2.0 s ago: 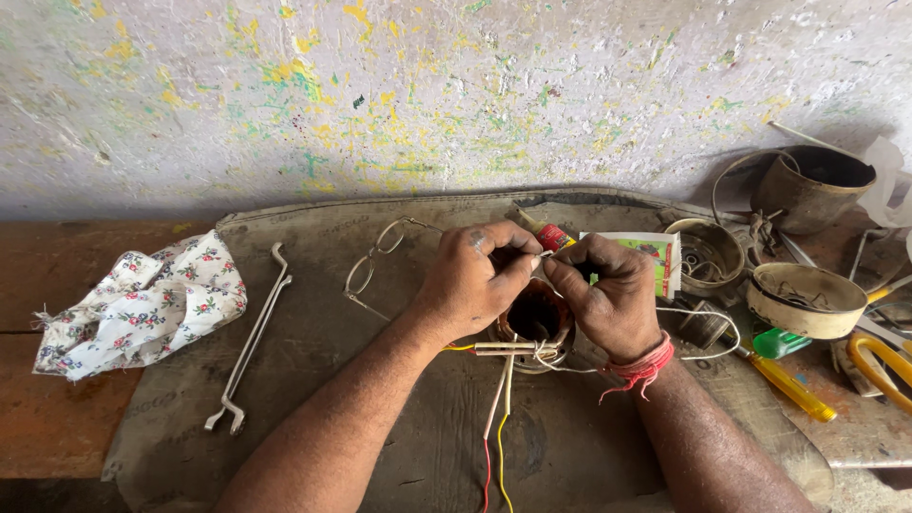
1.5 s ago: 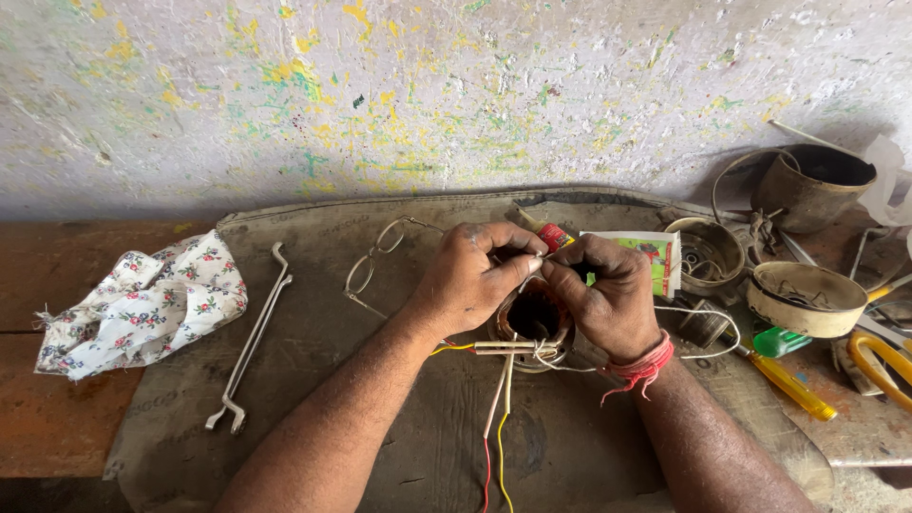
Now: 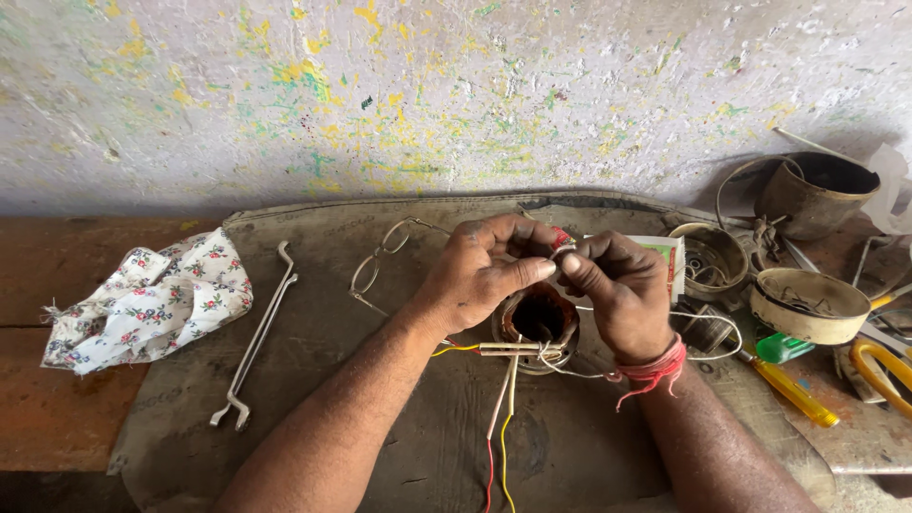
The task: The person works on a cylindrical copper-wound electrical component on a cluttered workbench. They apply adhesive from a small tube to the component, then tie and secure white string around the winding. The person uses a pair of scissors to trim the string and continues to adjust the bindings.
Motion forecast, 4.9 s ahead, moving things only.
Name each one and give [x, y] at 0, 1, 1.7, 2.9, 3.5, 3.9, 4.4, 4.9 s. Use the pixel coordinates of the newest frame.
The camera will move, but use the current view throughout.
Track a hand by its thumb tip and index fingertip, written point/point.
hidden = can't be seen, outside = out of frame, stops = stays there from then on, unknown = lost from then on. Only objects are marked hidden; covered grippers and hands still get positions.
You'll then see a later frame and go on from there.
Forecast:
thin copper wire: [559, 251] [533, 225] [537, 236] [537, 233] [542, 242] [545, 249] stops
left hand: [545, 265]/[553, 244] [534, 239]/[531, 239] [549, 258]/[543, 260] [550, 277]/[548, 248] [541, 264]/[539, 253] [542, 266]/[538, 257] [543, 273]/[541, 248] [537, 257]/[531, 253]
right hand: [567, 263]/[572, 265] [560, 272]/[564, 263] [548, 275]/[563, 261] [553, 271]/[550, 252] [557, 265]/[557, 252] [554, 267]/[556, 254] [558, 264]/[564, 252] [559, 261]/[568, 252]

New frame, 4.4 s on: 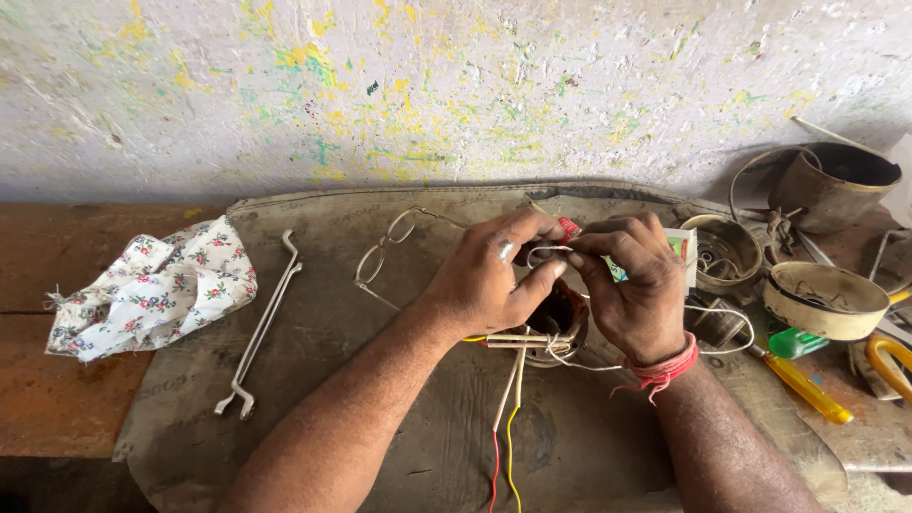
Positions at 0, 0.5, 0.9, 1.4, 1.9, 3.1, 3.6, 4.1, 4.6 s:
white string: [693, 306] [695, 308] [623, 336] [626, 329] [629, 319] [622, 364] [633, 320] [622, 365] [632, 323]
thin copper wire: [561, 248] [558, 247] [552, 243] [544, 238] [543, 235] [547, 225] [542, 242] [537, 257] hidden
left hand: [555, 264]/[553, 239] [548, 248]/[542, 244] [546, 250]/[543, 239] [529, 217]/[522, 220] [529, 216]/[522, 220] [535, 220]/[528, 223] [556, 252]/[556, 245] [521, 226]/[516, 223] [561, 259]/[559, 248]
right hand: [570, 255]/[577, 243] [571, 253]/[580, 243] [580, 228]/[588, 223] [555, 270]/[560, 265] [601, 236]/[600, 219] [554, 252]/[546, 237] [566, 242]/[568, 232] [549, 270]/[553, 261] [564, 240]/[563, 236]

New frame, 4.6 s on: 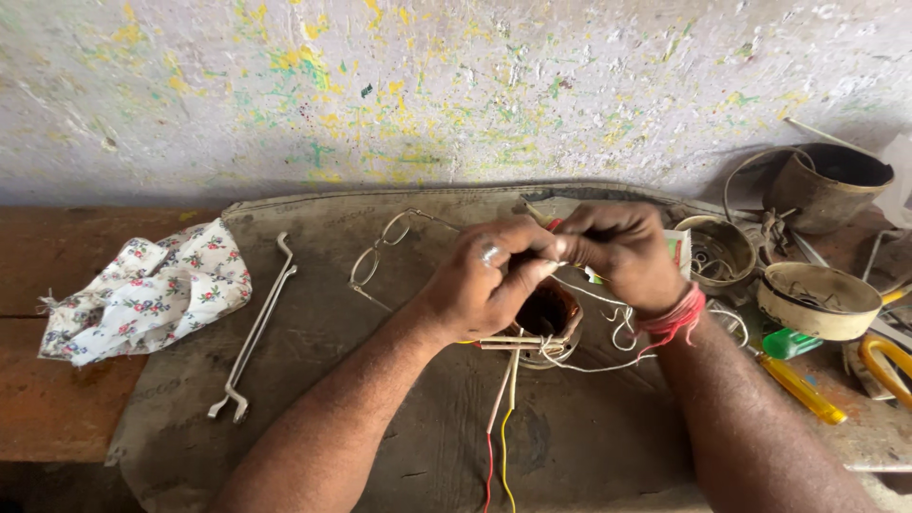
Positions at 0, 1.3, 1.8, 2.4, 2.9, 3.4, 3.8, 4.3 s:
white string: [623, 325] [615, 361] [635, 324] [625, 336] [625, 324] [622, 336] [622, 331] [625, 322]
thin copper wire: hidden [532, 272] [554, 259] hidden hidden [552, 245] [553, 249] [559, 250]
left hand: [551, 262]/[549, 251] [517, 231]/[511, 224] [539, 265]/[538, 262] [538, 251]/[532, 247] [548, 244]/[546, 241] [544, 243]/[536, 243] stops
right hand: [556, 243]/[555, 240] [546, 273]/[548, 266] [555, 241]/[560, 234] [546, 258]/[543, 232] [562, 249]/[565, 253] [557, 255]/[557, 242] [560, 258]/[567, 255] [583, 256]/[583, 257]

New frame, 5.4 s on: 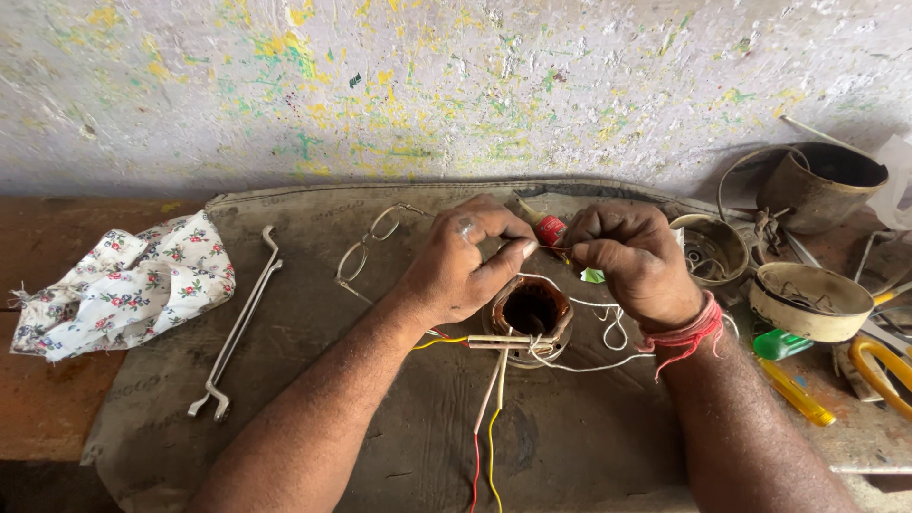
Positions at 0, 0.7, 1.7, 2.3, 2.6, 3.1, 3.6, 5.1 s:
thin copper wire: [554, 249] [561, 256] [530, 226] [540, 231] [538, 234] [540, 234] [545, 233] [544, 243]
left hand: [526, 245]/[523, 241] [527, 239]/[519, 239] [504, 222]/[501, 230] [516, 236]/[515, 236] [513, 241]/[517, 231] [511, 238]/[511, 236] [506, 225]/[497, 232] [515, 225]/[513, 226]
right hand: [582, 253]/[579, 253] [593, 241]/[583, 248] [548, 255]/[548, 205] [565, 232]/[567, 223] [566, 235]/[564, 225] [562, 241]/[570, 235] [572, 233]/[566, 241] [568, 257]/[575, 258]

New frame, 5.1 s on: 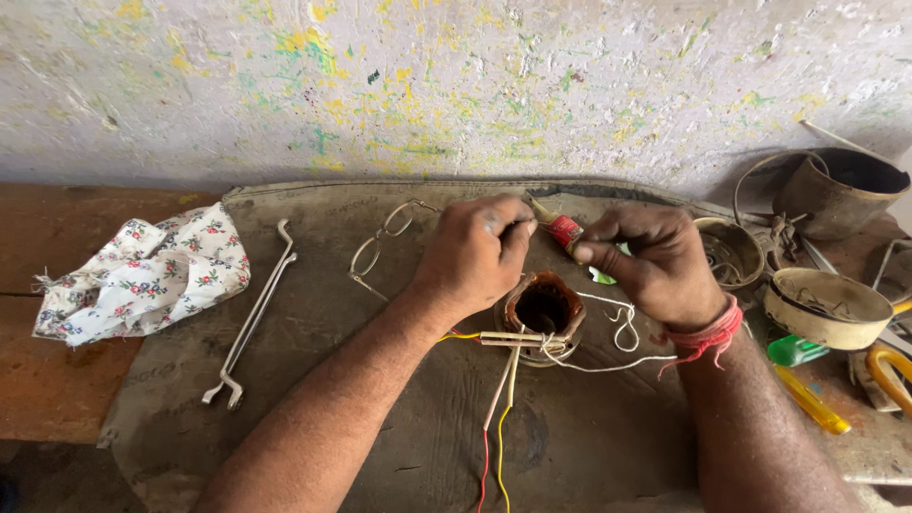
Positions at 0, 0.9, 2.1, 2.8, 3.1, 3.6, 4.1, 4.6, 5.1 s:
white string: [626, 325] [615, 340] [620, 329] [618, 326] [614, 341] [620, 334] [612, 336] [607, 365] [611, 338]
left hand: [532, 220]/[529, 222] [530, 242]/[530, 233] [529, 225]/[525, 225] [536, 228]/[533, 228] [541, 243]/[544, 235] [534, 233]/[534, 233] [536, 237]/[536, 232] [539, 241]/[541, 238] [529, 232]/[528, 232]
right hand: [582, 254]/[589, 255] [559, 246]/[555, 231] [587, 223]/[602, 187] [571, 233]/[577, 201] [562, 239]/[565, 236] [560, 242]/[564, 212] [567, 228]/[556, 226] [565, 236]/[569, 233] [556, 233]/[564, 215]

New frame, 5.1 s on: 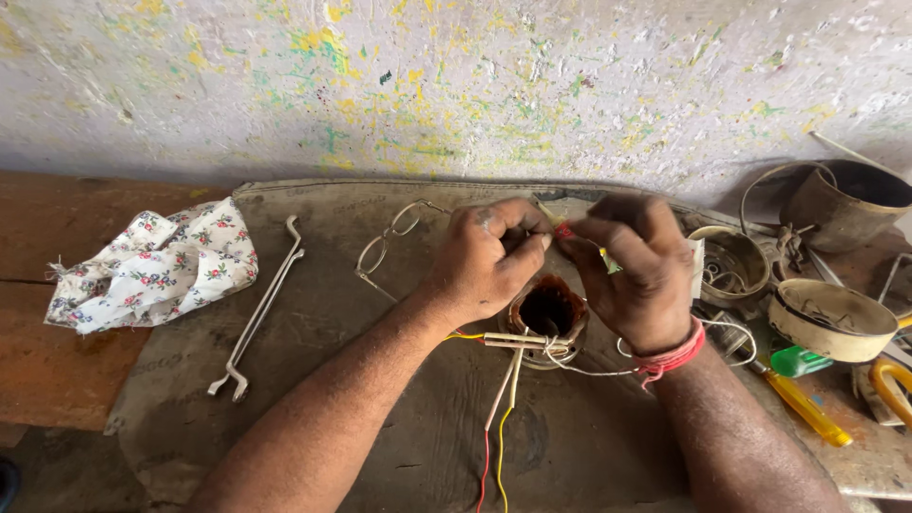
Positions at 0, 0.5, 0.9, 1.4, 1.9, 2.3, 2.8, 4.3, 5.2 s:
white string: [621, 346] [623, 340] [620, 350] [633, 343] [628, 342] [644, 329] [639, 334] [632, 331] [669, 319]
thin copper wire: [559, 237] [569, 241] [563, 242] [571, 241] [572, 246] [571, 210] [565, 208] [575, 199] [601, 221]
yellow-handled scissors: [892, 361] [892, 361] [892, 361] [892, 361] [892, 361] [892, 361] outside [670, 360] [615, 331]
left hand: [541, 238]/[541, 237] [551, 243]/[551, 239] [548, 245]/[553, 243] [546, 241]/[544, 247] [552, 247]/[555, 247] [539, 215]/[539, 213] [535, 216]/[540, 213] [537, 219]/[538, 218] [553, 242]/[563, 242]
right hand: [569, 240]/[578, 222] [582, 230]/[571, 233] [573, 248]/[581, 242] [583, 249]/[601, 212] [601, 226]/[585, 251] [870, 277]/[864, 261] [890, 388]/outside [704, 433]/[692, 354] [628, 411]/[628, 318]

